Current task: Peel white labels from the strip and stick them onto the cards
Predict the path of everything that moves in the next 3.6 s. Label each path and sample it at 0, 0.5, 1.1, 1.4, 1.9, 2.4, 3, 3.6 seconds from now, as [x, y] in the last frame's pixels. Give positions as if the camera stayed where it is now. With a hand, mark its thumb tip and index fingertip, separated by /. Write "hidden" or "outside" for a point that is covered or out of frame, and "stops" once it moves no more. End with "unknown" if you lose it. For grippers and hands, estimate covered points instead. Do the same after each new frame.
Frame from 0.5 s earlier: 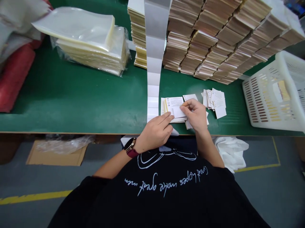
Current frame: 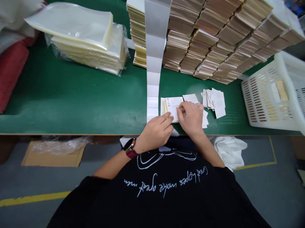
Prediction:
white label: [175, 113] [177, 114] [201, 106] hidden hidden hidden hidden hidden
white printed card: [175, 108] [176, 109] [202, 101] [194, 104] hidden hidden hidden hidden
small bunch of labelled cards: [203, 118] [203, 118] [203, 118] [196, 116] [196, 125] [193, 129] [263, 103] hidden
long white label strip: [154, 67] [154, 65] [154, 66] [154, 65] [154, 63] [155, 63] [154, 59] [164, 65]
left hand: [172, 129]/[170, 129] [172, 129]/[169, 130] [171, 130]/[169, 131] [171, 130]/[169, 132] [170, 130]/[169, 131] [170, 129]/[168, 132] [168, 129]/[165, 132] [174, 128]/[178, 127]
right hand: [179, 108]/[179, 110] [179, 108]/[185, 108] [204, 101]/[206, 98] [191, 104]/[196, 90] [188, 139]/[191, 107] [194, 136]/[185, 121] [238, 109]/[246, 94] [190, 137]/[190, 126]

